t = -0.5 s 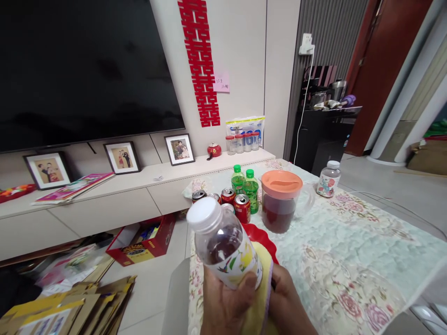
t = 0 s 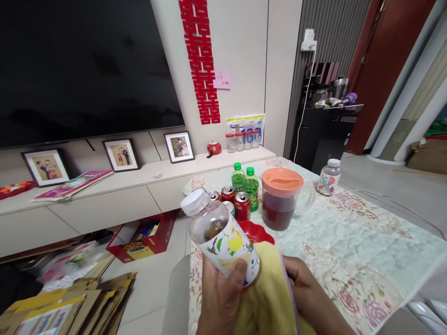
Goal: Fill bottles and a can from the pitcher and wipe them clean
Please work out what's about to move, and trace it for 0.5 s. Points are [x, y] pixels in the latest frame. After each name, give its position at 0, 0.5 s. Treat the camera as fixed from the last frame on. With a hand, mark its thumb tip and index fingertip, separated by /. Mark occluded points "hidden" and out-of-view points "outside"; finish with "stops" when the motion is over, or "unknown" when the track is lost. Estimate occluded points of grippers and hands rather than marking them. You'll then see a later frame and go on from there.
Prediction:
clear bottle with white cap and yellow fruit label: [221, 238] [228, 233]
yellow cloth: [267, 293] [292, 258]
left hand: [242, 253]/[222, 228] [248, 244]/[226, 230]
right hand: [260, 285]/[252, 274] [308, 246]/[305, 251]

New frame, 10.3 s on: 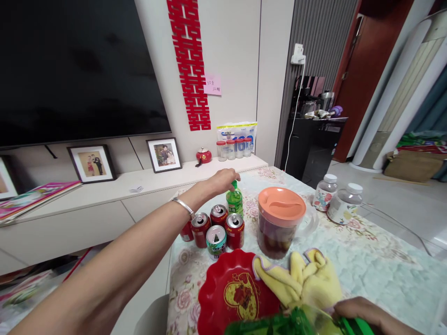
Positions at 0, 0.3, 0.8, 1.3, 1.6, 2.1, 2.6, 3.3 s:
yellow cloth: [302, 281] [302, 281] [302, 281] [302, 281] [302, 281] [317, 331] [314, 330] [325, 334]
green plastic tea bottle: hidden hidden [267, 299] [235, 279] [235, 280] [235, 279] stops
green bottle cap: hidden hidden [324, 311] [326, 266] [286, 270] [294, 279] [286, 274] [286, 274]
left hand: [236, 188]/[238, 181] [244, 204]/[246, 192] [277, 309]/[269, 264] [249, 277]/[225, 252] [248, 281]/[223, 255] [246, 282]/[222, 255] [246, 283]/[221, 256] [246, 287]/[221, 256]

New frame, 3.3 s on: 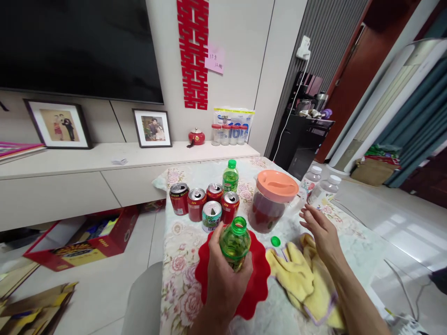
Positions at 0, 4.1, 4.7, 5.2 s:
clear pitcher with orange lid: [272, 201] [291, 226] [290, 223] [288, 223]
right hand: [304, 211]/[301, 207] [325, 188]/[336, 205] [322, 185]/[340, 204] unknown

